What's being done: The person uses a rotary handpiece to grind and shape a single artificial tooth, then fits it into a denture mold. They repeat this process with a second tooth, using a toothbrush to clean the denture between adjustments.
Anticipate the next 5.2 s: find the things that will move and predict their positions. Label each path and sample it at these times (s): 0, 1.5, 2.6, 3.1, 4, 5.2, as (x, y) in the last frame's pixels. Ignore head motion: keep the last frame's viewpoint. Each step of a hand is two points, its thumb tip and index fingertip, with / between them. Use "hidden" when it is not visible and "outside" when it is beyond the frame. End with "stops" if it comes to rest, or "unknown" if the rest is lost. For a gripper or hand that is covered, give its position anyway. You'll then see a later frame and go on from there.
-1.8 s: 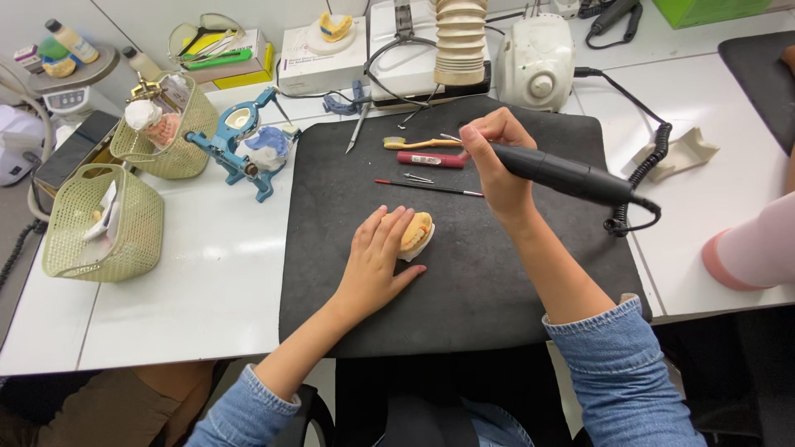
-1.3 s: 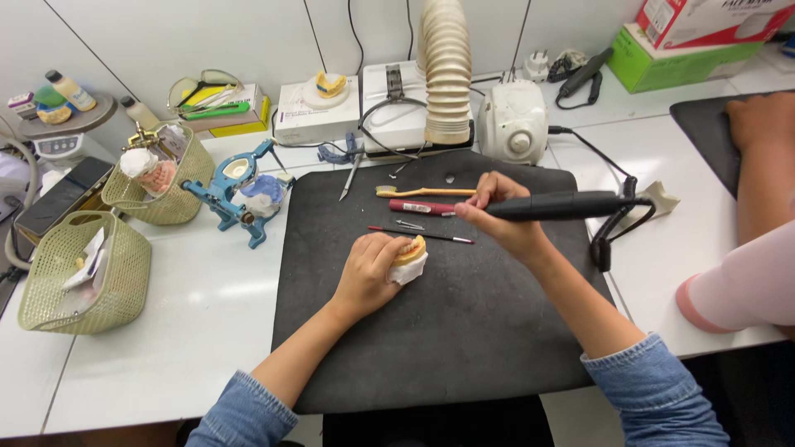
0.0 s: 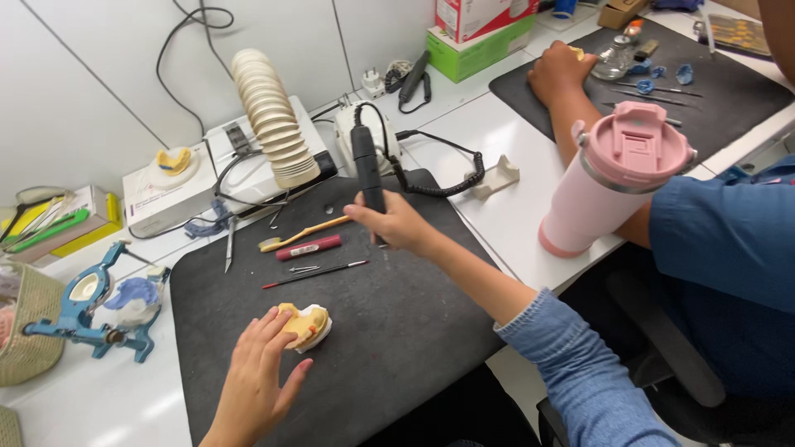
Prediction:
black rotary handpiece: (366, 171) (359, 207) (364, 201) (371, 206) (369, 205) (363, 205)
yellow dental cast on white plaster base: (304, 327) (304, 327) (304, 327) (304, 327) (304, 327) (289, 309)
arch of artificial teeth: hidden hidden hidden hidden (292, 331) (291, 303)
beige handpiece cradle: (496, 178) (493, 182) (476, 174) (253, 254) (208, 299) (208, 299)
left hand: (313, 361)/(300, 327) (473, 189)/(487, 176) (489, 163)/(467, 128) (249, 245)/(219, 213) (293, 336)/(275, 302) (305, 332)/(273, 279)
right hand: (350, 212)/(362, 219) (337, 242)/(350, 243) (341, 238)/(357, 236) (350, 238)/(360, 235) (346, 237)/(361, 236) (342, 239)/(354, 238)

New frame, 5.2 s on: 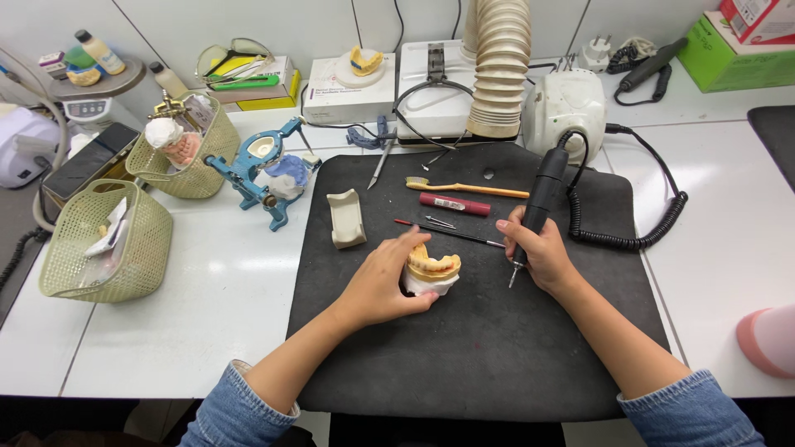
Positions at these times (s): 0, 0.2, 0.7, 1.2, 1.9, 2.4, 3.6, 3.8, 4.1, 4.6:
black rotary handpiece: (542, 201) (542, 203) (543, 203) (542, 201) (540, 200) (541, 200) (604, 171) (660, 161) (676, 190) (600, 250)
yellow dental cast on white plaster base: (431, 271) (423, 258) (417, 254) (423, 262) (418, 258) (423, 262) (431, 293) stops
arch of artificial teeth: (432, 264) (425, 239) (412, 235) (417, 247) (413, 244) hidden (424, 299) stops
beige handpiece cradle: (347, 217) (347, 217) (347, 217) (347, 217) (347, 217) (347, 217) (370, 196) (487, 252) (590, 266) (598, 282)
left hand: (431, 298)/(425, 234) (425, 281)/(417, 221) (418, 277)/(416, 231) (422, 288)/(421, 245) (418, 287)/(414, 249) (424, 297)/(443, 257) (379, 228)/(328, 169) (480, 294)/(467, 227) (600, 321)/(608, 264) (579, 326)/(575, 299)
right hand: (500, 225)/(512, 229) (502, 223)/(515, 229) (503, 223)/(515, 231) (504, 222)/(516, 229) (504, 222)/(516, 228) (503, 221)/(515, 228) (608, 170)/(574, 173) (645, 156)/(628, 169) (647, 199)/(655, 229) (585, 268)/(615, 268)

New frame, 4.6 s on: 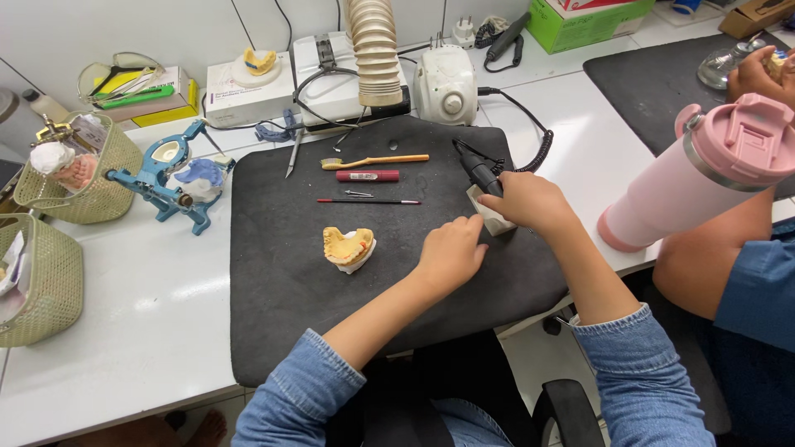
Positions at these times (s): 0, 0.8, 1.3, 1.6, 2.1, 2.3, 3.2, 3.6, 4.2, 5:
arch of artificial teeth: (347, 257) (347, 257) (330, 231) (320, 214) (302, 185) (299, 184) (300, 189) (297, 186) (293, 185) (304, 196)
yellow-orange toothbrush: (375, 160) (375, 160) (373, 162) (377, 174) (382, 192) (377, 183) (366, 168) (357, 177) (347, 207) (356, 189)
left hand: (484, 248)/(477, 226) (353, 250)/(341, 232) (351, 268)/(342, 259) (349, 268)/(336, 265) (298, 197)/(312, 194) (292, 190)/(309, 187) (288, 190)/(308, 185) (293, 193)/(303, 182) (295, 199)/(293, 178) (295, 194)/(310, 188)
right hand: (481, 200)/(505, 195) (389, 194)/(390, 191) (385, 160)/(376, 156) (382, 166)/(378, 158) (366, 193)/(370, 178) (372, 185)/(373, 175) (345, 178)/(332, 156) (346, 181)/(336, 164) (340, 199)/(325, 184) (351, 185)/(338, 172)

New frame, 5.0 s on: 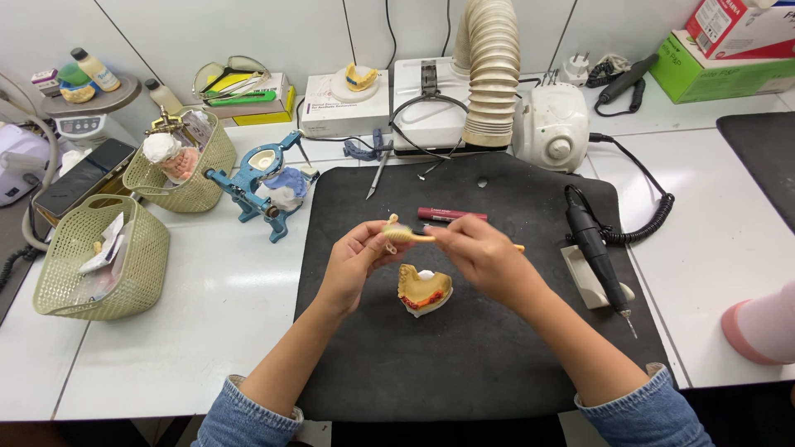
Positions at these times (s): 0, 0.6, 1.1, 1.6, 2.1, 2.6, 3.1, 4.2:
yellow dental cast on white plaster base: (424, 291) (424, 291) (424, 291) (424, 291) (424, 291) (429, 285) (429, 283) (430, 254)
arch of artificial teeth: (391, 233) (384, 227) (396, 239) (404, 245) (418, 287) (428, 295) (431, 292) (425, 236)
yellow-orange toothbrush: (452, 241) (460, 231) (466, 231) (477, 226) (523, 222) stops
left hand: (384, 232)/(399, 227) (381, 229)/(389, 222) (388, 238)/(403, 232) (399, 247)/(412, 239) (424, 300)/(425, 290) (424, 316)/(414, 307) (426, 312)/(415, 306) (415, 275)/(415, 231)
right hand: (449, 237)/(437, 221) (447, 244)/(440, 232) (441, 237)/(439, 226) (460, 226)/(459, 213) (472, 222)/(471, 200) (451, 299)/(441, 289) (449, 302)/(438, 283) (439, 279)/(435, 230)

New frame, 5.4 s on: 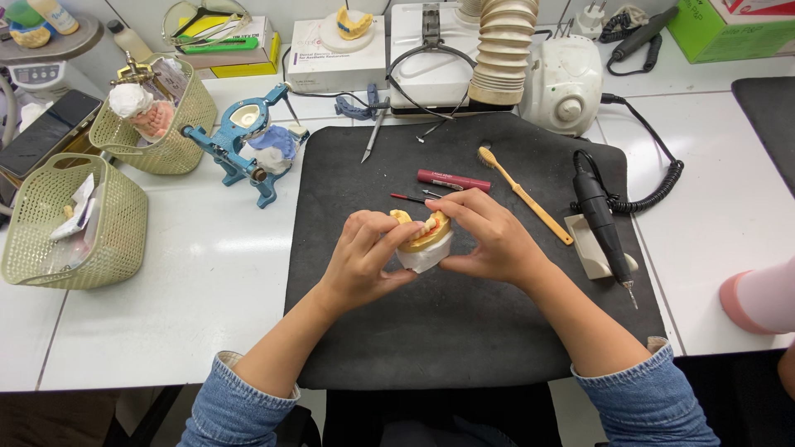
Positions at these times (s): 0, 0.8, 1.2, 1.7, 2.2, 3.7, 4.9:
yellow dental cast on white plaster base: (422, 241) (425, 238) (411, 234) (416, 232) (410, 235) (420, 242) (414, 255)
arch of artificial teeth: (424, 227) (418, 218) (405, 218) (413, 212) (412, 214) (416, 220) (407, 235)
left hand: (413, 267)/(420, 227) (412, 269)/(417, 208) (407, 262)/(403, 211) (408, 263)/(402, 207) (410, 259)/(402, 215) (414, 264)/(417, 215) (416, 280)/(410, 229)
right hand: (440, 257)/(428, 204) (437, 258)/(438, 211) (428, 257)/(423, 197) (428, 256)/(424, 202) (423, 255)/(423, 203) (435, 260)/(435, 210) (432, 273)/(423, 210)

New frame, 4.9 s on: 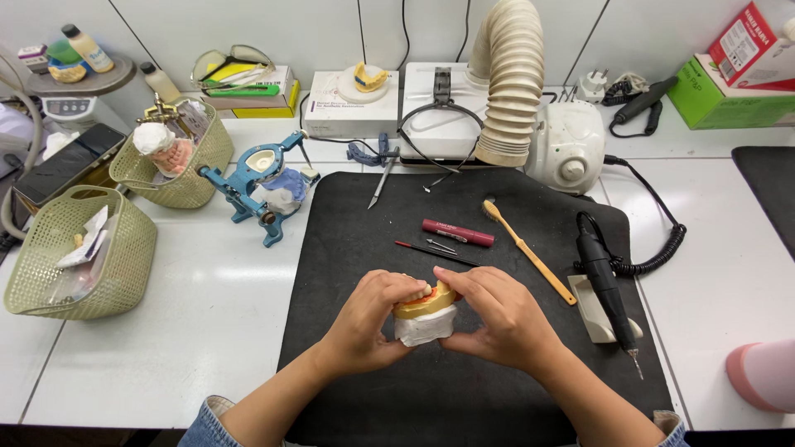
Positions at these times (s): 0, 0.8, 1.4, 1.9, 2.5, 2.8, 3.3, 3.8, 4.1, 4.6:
yellow dental cast on white plaster base: (425, 314) (427, 318) (425, 314) (424, 315) (424, 314) (423, 323) (436, 287) (432, 296) (433, 295) (427, 289)
arch of artificial teeth: (419, 293) (418, 293) (418, 286) (416, 287) (416, 287) (419, 298) (431, 276) (421, 284) (422, 282) (380, 251)
left hand: (425, 339)/(423, 289) (428, 346)/(424, 286) (424, 346)/(425, 282) (424, 347)/(425, 282) (424, 346)/(423, 284) (426, 341)/(425, 293) (428, 314)/(429, 275) (411, 298)/(419, 284) (409, 292)/(414, 281) (369, 250)/(386, 247)
right hand: (443, 332)/(437, 271) (440, 338)/(436, 276) (435, 341)/(439, 282) (436, 343)/(439, 283) (434, 345)/(437, 281) (439, 338)/(431, 281) (448, 303)/(449, 266) (442, 308)/(441, 273) stops

